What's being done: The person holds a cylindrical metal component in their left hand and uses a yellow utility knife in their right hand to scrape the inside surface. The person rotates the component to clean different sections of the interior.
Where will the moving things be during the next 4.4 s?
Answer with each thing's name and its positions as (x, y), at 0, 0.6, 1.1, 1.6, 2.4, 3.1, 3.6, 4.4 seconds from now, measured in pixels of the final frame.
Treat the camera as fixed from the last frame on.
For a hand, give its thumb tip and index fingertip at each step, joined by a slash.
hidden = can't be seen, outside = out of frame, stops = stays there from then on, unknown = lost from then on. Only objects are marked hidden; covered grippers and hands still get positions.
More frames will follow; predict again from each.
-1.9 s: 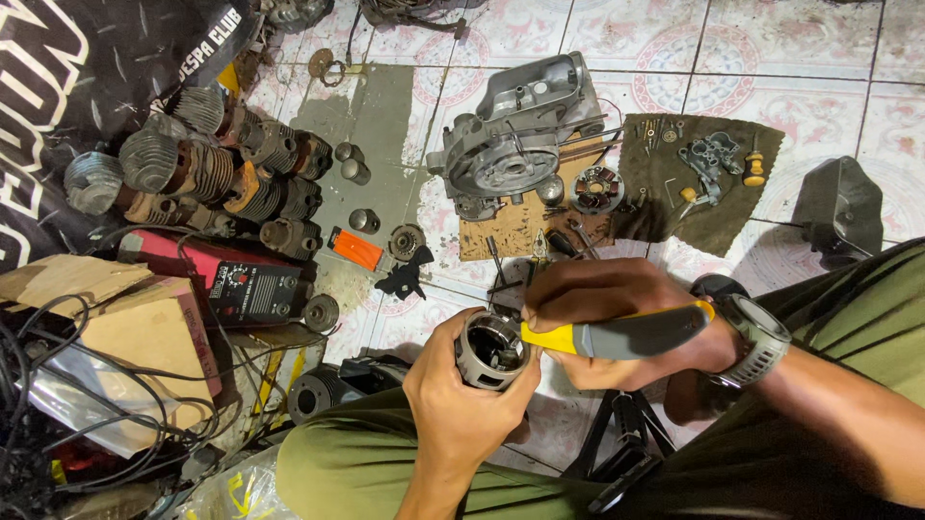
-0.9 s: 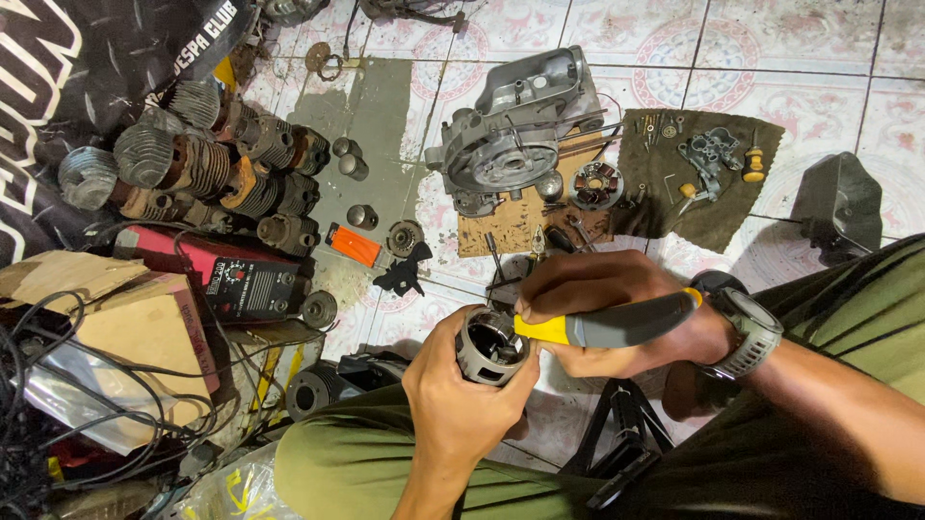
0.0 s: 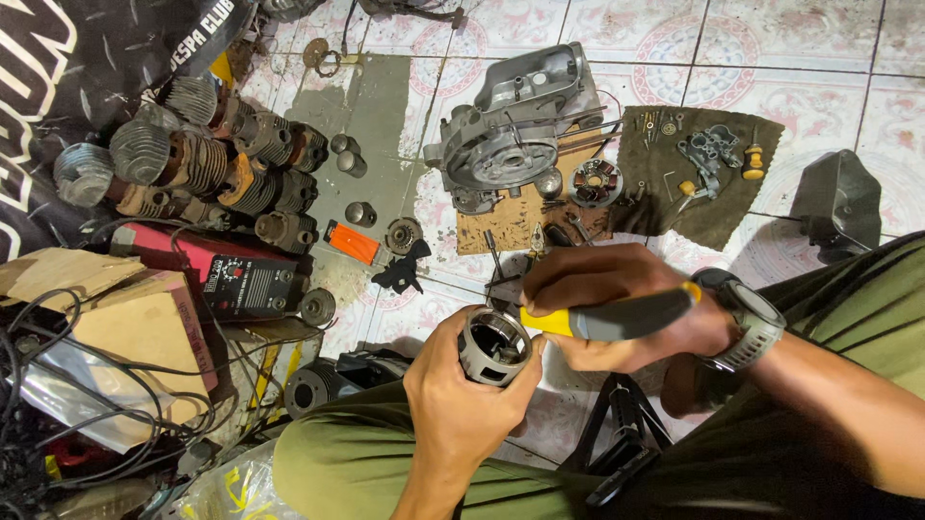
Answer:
yellow and grey utility knife: (611, 316) (609, 323) (609, 328) (612, 327) (624, 315) (624, 265) (614, 288) (611, 287)
left hand: (537, 342)/(486, 317) (530, 348)/(487, 317) (531, 350)/(489, 319) (535, 350)/(493, 318) (539, 348)/(486, 318) (545, 350)/(495, 320) (553, 353)/(497, 322) (557, 355)/(502, 325)
right hand: (545, 334)/(532, 314) (539, 338)/(527, 319) (541, 341)/(525, 319) (545, 340)/(532, 321) (547, 335)/(536, 314) (553, 305)/(540, 277) (540, 319)/(534, 304) (541, 318)/(531, 300)

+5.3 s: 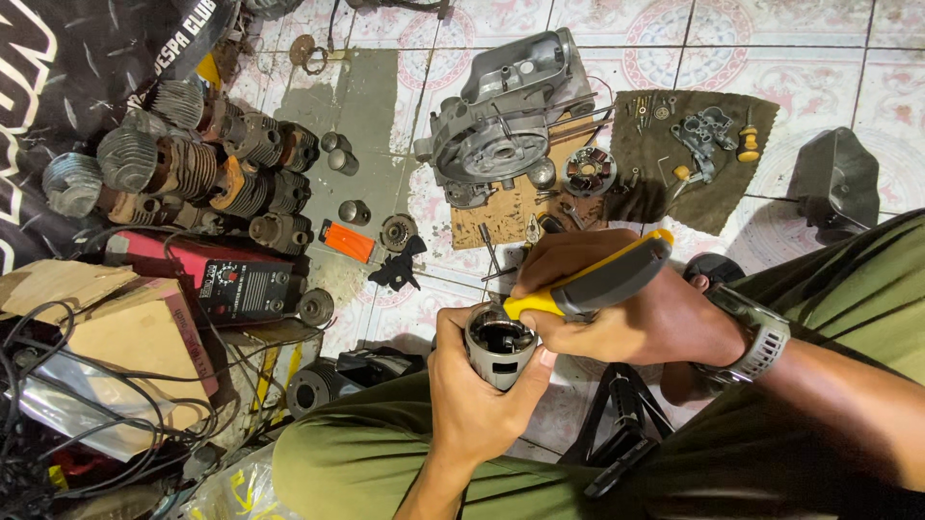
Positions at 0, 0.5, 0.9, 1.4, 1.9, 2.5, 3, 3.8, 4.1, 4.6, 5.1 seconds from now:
yellow and grey utility knife: (593, 282) (595, 275) (598, 274) (598, 273) (602, 267) (603, 271) (605, 268) (605, 277) (605, 277) (607, 282) (607, 286)
right hand: (515, 320)/(514, 299) (518, 322)/(512, 299) (527, 321)/(523, 301) (529, 325)/(521, 302) (529, 322)/(522, 302) (535, 318)/(528, 305) (528, 321)/(528, 305) (538, 313)/(528, 307) (543, 310)/(529, 303) (533, 313)/(531, 299) (536, 313)/(537, 303)

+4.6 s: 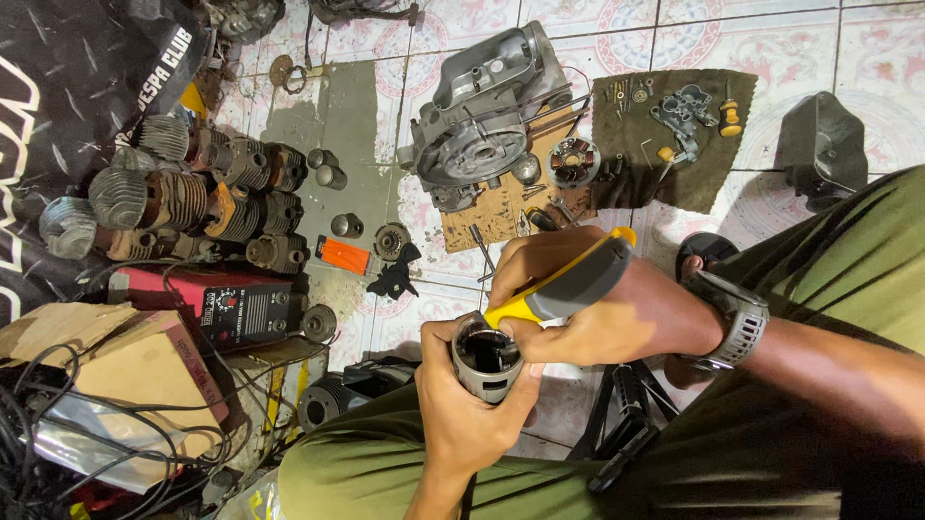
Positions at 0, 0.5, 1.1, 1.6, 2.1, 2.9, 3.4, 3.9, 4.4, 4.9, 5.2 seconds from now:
grey metal piston with slots: (487, 357) (486, 357) (484, 358) (484, 359) (481, 358) (430, 341) (412, 349) (413, 351) (411, 353) (413, 358) (410, 361)
yellow and grey utility knife: (565, 283) (566, 286) (564, 284) (562, 280) (569, 262) (556, 310) (533, 348) (538, 384) (544, 367) (550, 374) (549, 375)
left hand: (535, 364)/(477, 338) (532, 364)/(479, 338) (531, 365)/(482, 335) (527, 370)/(488, 340) (526, 371)/(492, 343) (430, 366)/(418, 309) (397, 326)/(413, 311) (405, 325)/(416, 312) (405, 332)/(416, 313) (408, 340)/(419, 315) (403, 348)/(413, 317)
right hand: (496, 320)/(492, 307) (500, 320)/(499, 310) (501, 321)/(491, 307) (505, 318)/(494, 308) (504, 314)/(496, 295) (492, 335)/(486, 322) (472, 362)/(466, 343) (478, 403)/(476, 388) (504, 406)/(481, 353) (478, 389)/(477, 366) (479, 387)/(475, 373)

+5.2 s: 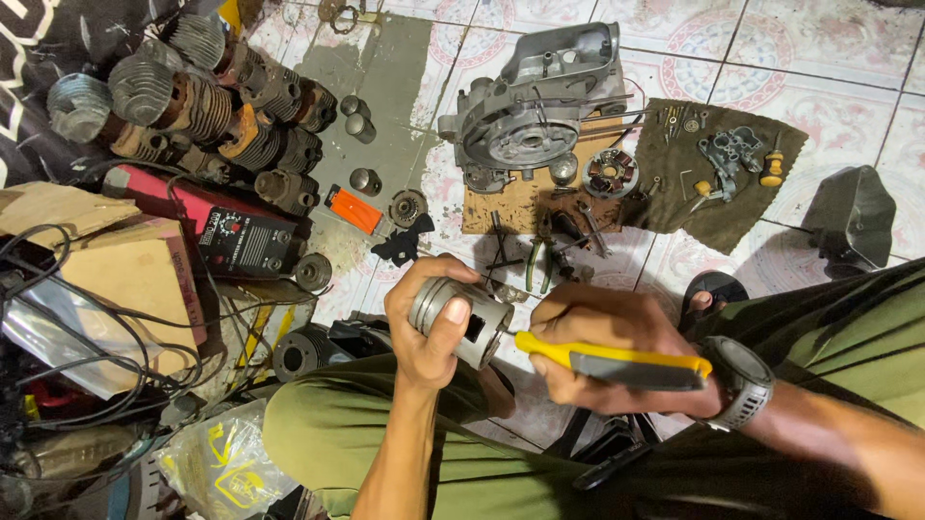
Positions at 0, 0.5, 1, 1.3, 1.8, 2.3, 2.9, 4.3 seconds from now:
yellow and grey utility knife: (613, 363) (614, 367) (610, 372) (608, 381) (614, 369) (604, 372) (602, 369) (618, 339)
left hand: (460, 304)/(468, 277) (450, 310)/(467, 280) (450, 320)/(464, 285) (450, 320)/(465, 285) (454, 300)/(470, 273) (459, 297)/(475, 276) (466, 294)/(479, 275) (446, 279)/(469, 259)
right hand: (535, 359)/(532, 345) (540, 367)/(534, 346) (528, 378)/(536, 349) (522, 381)/(535, 357) (534, 362)/(544, 342) (529, 370)/(522, 349) (532, 365)/(517, 342) (545, 326)/(530, 314)

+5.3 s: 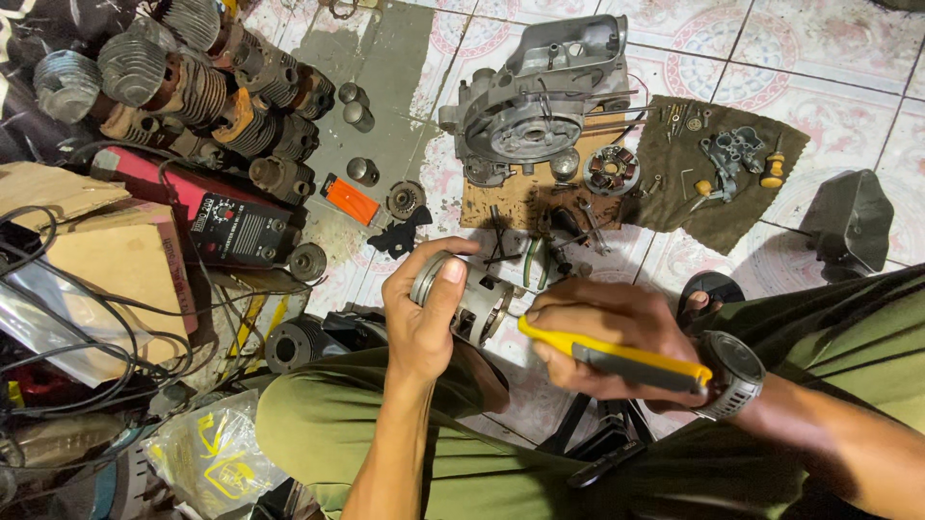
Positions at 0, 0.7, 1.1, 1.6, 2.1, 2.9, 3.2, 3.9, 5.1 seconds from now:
yellow and grey utility knife: (614, 357) (614, 357) (612, 349) (619, 329) (617, 337) (612, 349) (614, 344) (612, 344) (603, 339)
left hand: (459, 272)/(475, 253) (467, 268)/(479, 246) (473, 265)/(480, 239) (472, 261)/(480, 236) (468, 261)/(477, 239) (456, 256)/(467, 249) (459, 268)/(475, 254) (467, 264)/(477, 252) (452, 253)/(466, 257)
right hand: (552, 351)/(535, 330) (554, 362)/(537, 328) (544, 349)/(535, 331) (550, 328)/(536, 315) (546, 334)/(539, 320) (546, 357)/(531, 330) (548, 343)/(534, 327) (547, 344)/(533, 314) (536, 337)/(525, 321)

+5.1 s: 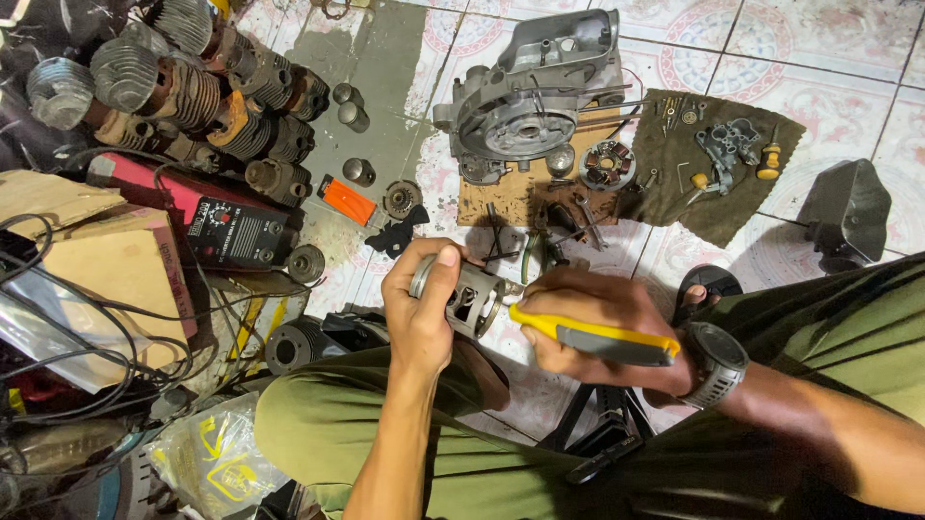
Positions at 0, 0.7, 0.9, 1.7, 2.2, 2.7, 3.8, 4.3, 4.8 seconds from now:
yellow and grey utility knife: (596, 337) (593, 347) (599, 338) (596, 366) (600, 365) (602, 365) (604, 384) stops
left hand: (445, 253)/(459, 256) (448, 255)/(460, 266) (447, 254)/(459, 264) (443, 256)/(457, 264) (442, 255)/(457, 263) (444, 257)/(457, 263) (438, 271)/(455, 266) (435, 279)/(453, 270) (433, 285)/(452, 278)
right hand: (529, 335)/(518, 320) (526, 353)/(514, 328) (535, 347)/(520, 321) (533, 352)/(519, 341) (534, 355)/(521, 342) (538, 353)/(526, 339) (538, 365)/(527, 356) stops

